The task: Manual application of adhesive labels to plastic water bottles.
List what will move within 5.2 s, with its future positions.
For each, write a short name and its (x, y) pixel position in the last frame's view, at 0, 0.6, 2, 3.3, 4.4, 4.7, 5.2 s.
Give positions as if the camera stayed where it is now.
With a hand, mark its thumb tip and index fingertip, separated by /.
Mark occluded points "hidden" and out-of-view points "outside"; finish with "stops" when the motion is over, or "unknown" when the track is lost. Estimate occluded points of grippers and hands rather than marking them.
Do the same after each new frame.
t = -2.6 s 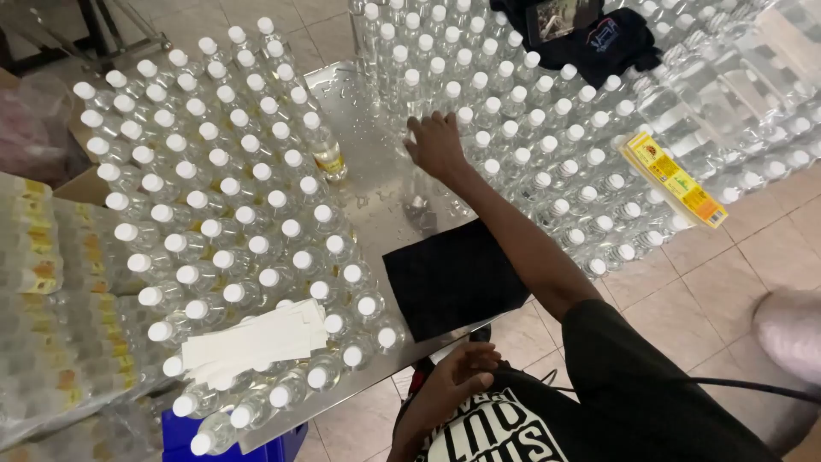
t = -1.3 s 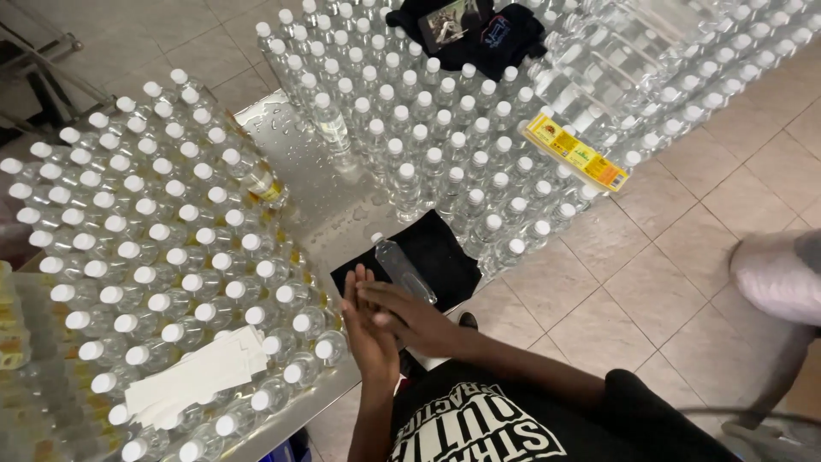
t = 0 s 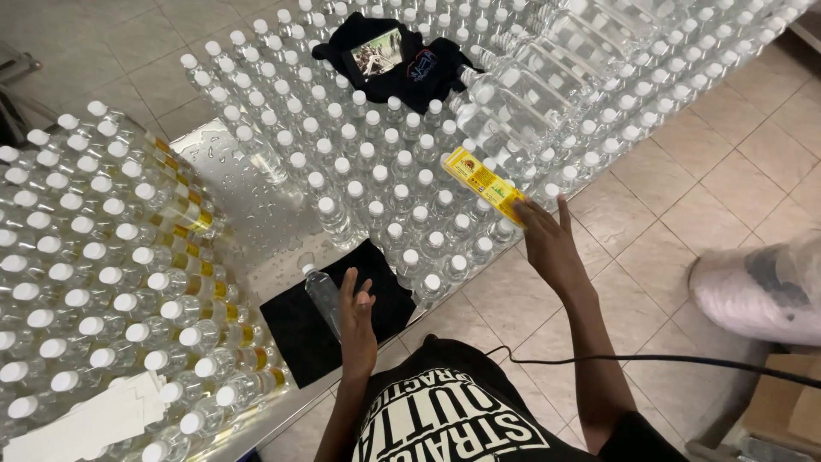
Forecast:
yellow adhesive label: (488, 185) (486, 185) (384, 298) (373, 322) (361, 332) (354, 342) (307, 331)
white label backing strip: hidden hidden hidden hidden hidden (339, 350) (151, 403)
left hand: (362, 295)/(347, 270) (369, 296)/(364, 267) (363, 305)/(364, 293) (365, 305)/(364, 296) (344, 330)/(358, 304) (308, 342)/(338, 321) (32, 440)/(53, 415)
right hand: (526, 231)/(514, 205) (530, 216)/(518, 205) (373, 309)/(368, 279) (377, 303)/(373, 297) (356, 334)/(351, 327) (342, 349)/(330, 340) (365, 309)/(361, 305)

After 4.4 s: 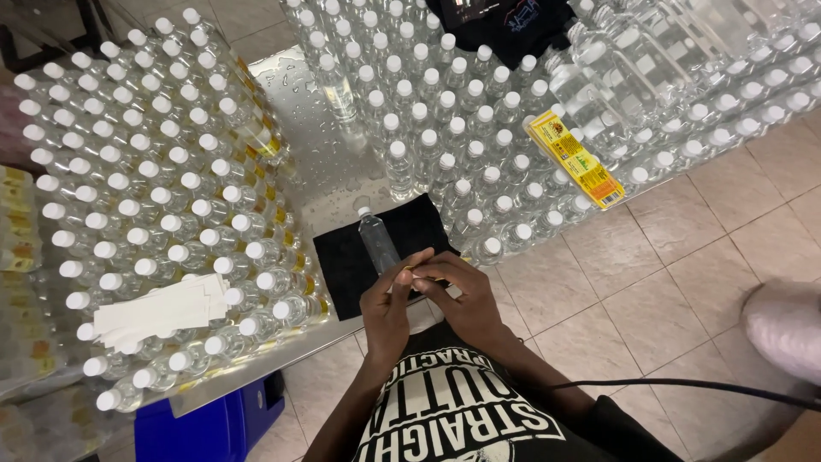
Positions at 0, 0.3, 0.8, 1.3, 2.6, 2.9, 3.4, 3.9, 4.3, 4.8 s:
yellow adhesive label: (421, 278) (411, 286) (364, 268) (405, 255) (397, 273) (403, 246) (395, 258) (389, 264) stops
white label backing strip: hidden (392, 293) (214, 304) (158, 313) stops
left hand: (406, 272)/(423, 251) (371, 276)/(399, 264) (120, 311)/(137, 294) (87, 310)/(54, 322) (384, 272)/(364, 237) (426, 309)/(432, 300) (379, 264)/(377, 273) (375, 267)/(372, 277) (374, 272)/(371, 280) (375, 275)/(370, 281)
right hand: (415, 279)/(411, 271) (399, 290)/(389, 280) (426, 258)/(422, 254) (429, 254)/(425, 251) (407, 259)/(408, 252) (418, 247)/(419, 239) (410, 256)/(412, 254) (400, 263)/(406, 263) (403, 269)/(406, 266) (403, 270)/(406, 266)

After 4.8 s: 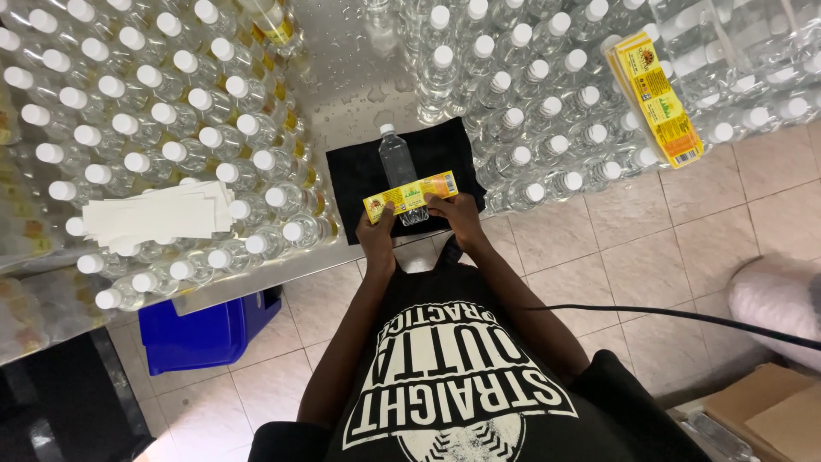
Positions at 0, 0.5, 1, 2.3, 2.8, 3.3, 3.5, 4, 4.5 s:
clear plastic bottle with white cap: (400, 172) (400, 172) (401, 179) (389, 209) (421, 214) (531, 170) (496, 197) (444, 206) (330, 73)
yellow adhesive label: (410, 195) (411, 197) (405, 191) (418, 220) (430, 236) (446, 168) (444, 212) (427, 233) (344, 108)
left hand: (395, 200)/(389, 206) (396, 202)/(389, 208) (396, 198)/(388, 200) (398, 179)/(358, 160) (460, 211)/(403, 142) (471, 222)/(453, 180) (467, 214)/(439, 172) (466, 253)/(431, 202) (416, 274)/(404, 245)
right hand: (425, 199)/(427, 195) (424, 202)/(428, 198) (412, 197)/(416, 187) (399, 230)/(407, 164) (419, 261)/(429, 174) (484, 185)/(529, 146) (453, 219)/(496, 166) (429, 241)/(447, 177) (316, 92)/(340, 39)

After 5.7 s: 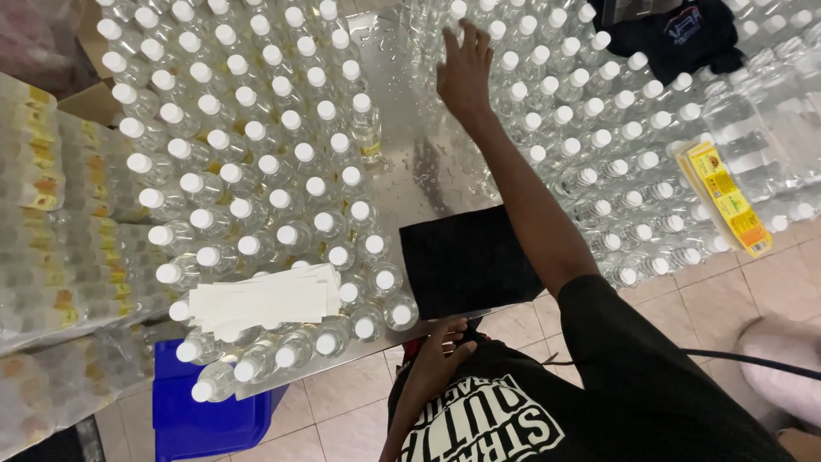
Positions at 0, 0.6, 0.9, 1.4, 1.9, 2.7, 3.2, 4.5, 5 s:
clear plastic bottle with white cap: (453, 38) (454, 119) (475, 229) (476, 257) (499, 247) stops
yellow adhesive label: (727, 196) (727, 196) (727, 196) (727, 196) (727, 196) (727, 196) (742, 201) (632, 278) (620, 289)
left hand: (474, 342)/(466, 319) (487, 357)/(482, 330) (498, 360)/(493, 336) (501, 357)/(491, 335) (499, 284)/(523, 263) (548, 276)/(555, 267) (560, 279)/(565, 271) (620, 283)/(611, 269) (607, 291)/(597, 282)
right hand: (445, 64)/(444, 28) (449, 89)/(455, 88) (457, 185)/(477, 175) (450, 214)/(465, 210) (523, 296)/(510, 256) (765, 265)/(756, 229) (776, 255)/(780, 247) (636, 301)/(671, 272) (629, 306)/(637, 274)

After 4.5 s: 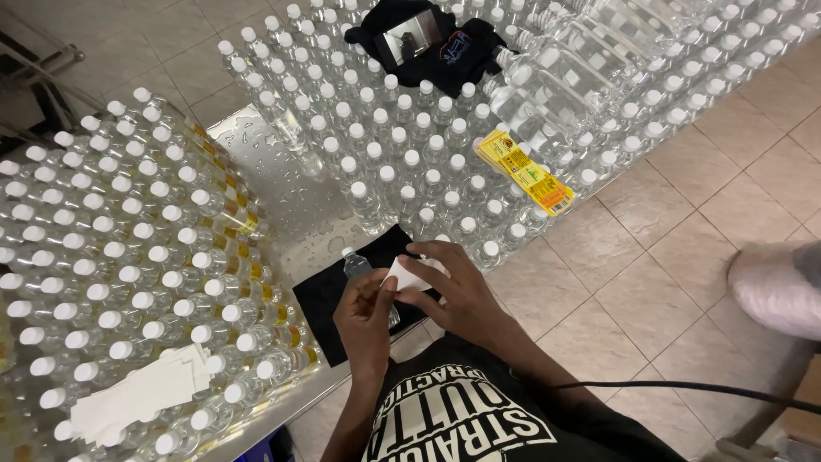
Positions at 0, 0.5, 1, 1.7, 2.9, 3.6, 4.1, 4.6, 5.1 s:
yellow adhesive label: (410, 273) (413, 285) (413, 290) (410, 279) (384, 285) (396, 274) (403, 290) (414, 289) (399, 304)
left hand: (393, 283)/(387, 272) (396, 292)/(392, 286) (390, 293)/(388, 278) (377, 288)/(376, 288) (390, 293)/(388, 294) (342, 274)/(340, 274) (376, 281)/(374, 275) (381, 290)/(378, 275) (405, 303)/(406, 269)
right hand: (401, 294)/(401, 262) (398, 300)/(392, 271) (400, 304)/(400, 274) (427, 271)/(426, 273) (424, 265)/(412, 263) (447, 266)/(442, 261) (464, 261)/(456, 247) (438, 277)/(438, 267) (407, 301)/(403, 292)

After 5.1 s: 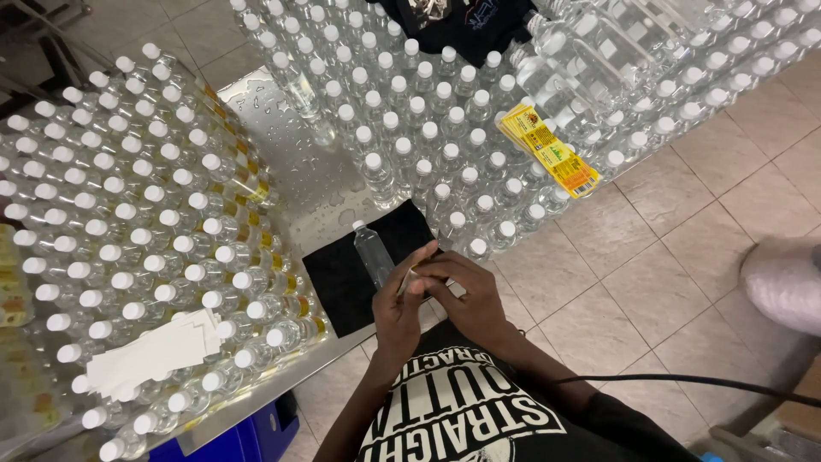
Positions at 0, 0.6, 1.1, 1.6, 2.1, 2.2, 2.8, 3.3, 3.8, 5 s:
yellow adhesive label: (410, 280) (407, 300) (396, 263) (410, 250) (349, 279) (358, 282) (389, 270) (385, 275) stops
white label backing strip: hidden (383, 287) (192, 337) (156, 352) stops
left hand: (418, 279)/(421, 245) (343, 271)/(374, 257) (88, 373)/(101, 349) (76, 371)/(61, 374) (339, 282)/(350, 269) (345, 280)/(354, 276) (374, 276)/(373, 277) (375, 281)/(369, 288) (381, 283)/(372, 289) (384, 283)/(377, 287)
right hand: (419, 277)/(416, 268) (410, 280)/(408, 274) (446, 240)/(439, 233) (441, 240)/(433, 227) (400, 314)/(383, 325) (412, 299)/(397, 305) (411, 270)/(407, 266) (404, 270)/(406, 269) (398, 274)/(403, 273) (390, 282)/(406, 269)

